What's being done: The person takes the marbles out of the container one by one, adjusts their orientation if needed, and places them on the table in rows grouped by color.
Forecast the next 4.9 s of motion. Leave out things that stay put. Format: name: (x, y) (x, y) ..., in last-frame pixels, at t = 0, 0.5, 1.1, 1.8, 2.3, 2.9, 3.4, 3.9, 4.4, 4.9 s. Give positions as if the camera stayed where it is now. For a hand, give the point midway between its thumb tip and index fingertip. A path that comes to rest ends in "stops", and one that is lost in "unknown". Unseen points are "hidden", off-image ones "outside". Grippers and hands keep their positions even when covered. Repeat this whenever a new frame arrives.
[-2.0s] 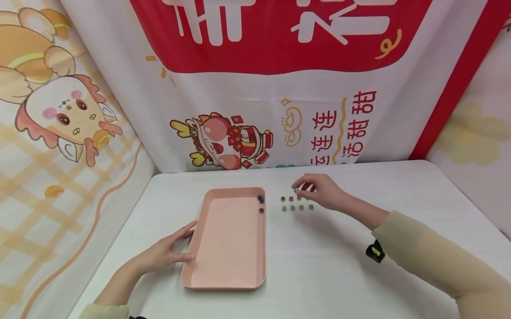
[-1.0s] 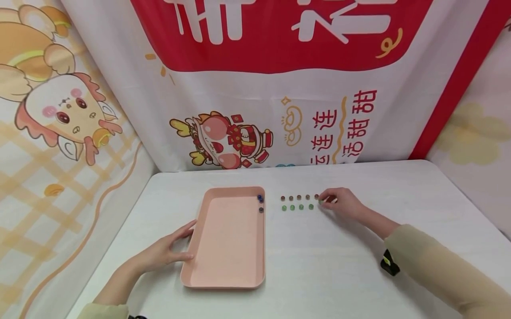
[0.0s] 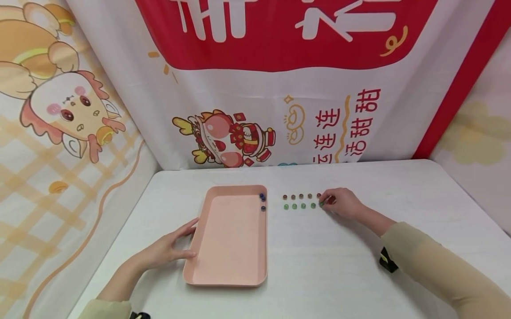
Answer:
blue glass marble: (263, 208) (263, 208) (263, 208) hidden hidden hidden hidden (279, 201) (290, 205) (288, 214)
right hand: (317, 205) (316, 202) (269, 194) (248, 209) (252, 211) (252, 207) (259, 196) (273, 202) (286, 206) (284, 216)

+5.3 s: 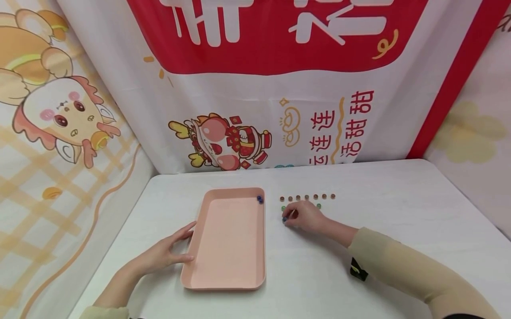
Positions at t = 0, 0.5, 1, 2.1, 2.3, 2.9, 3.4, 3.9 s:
right hand: (280, 221) (279, 220) (277, 210) (249, 194) (246, 195) (251, 204) stops

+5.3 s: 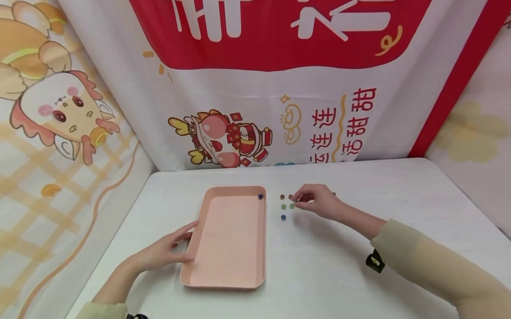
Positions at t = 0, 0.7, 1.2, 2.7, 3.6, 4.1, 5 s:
blue glass marble: (293, 200) (294, 212) (294, 215) stops
right hand: (289, 203) (290, 214) (290, 217) (276, 191) (253, 191) (249, 196) (249, 199)

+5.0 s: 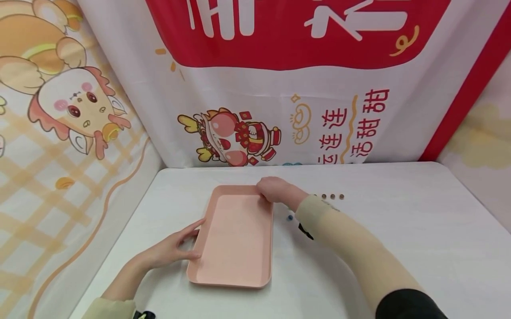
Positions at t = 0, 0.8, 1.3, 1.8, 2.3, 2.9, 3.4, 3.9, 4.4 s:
blue glass marble: hidden hidden (264, 193) (281, 191) (308, 193) (317, 210) (313, 216) stops
right hand: (256, 198) (258, 200) (257, 197) (275, 193) (303, 195) (313, 210) (309, 217) stops

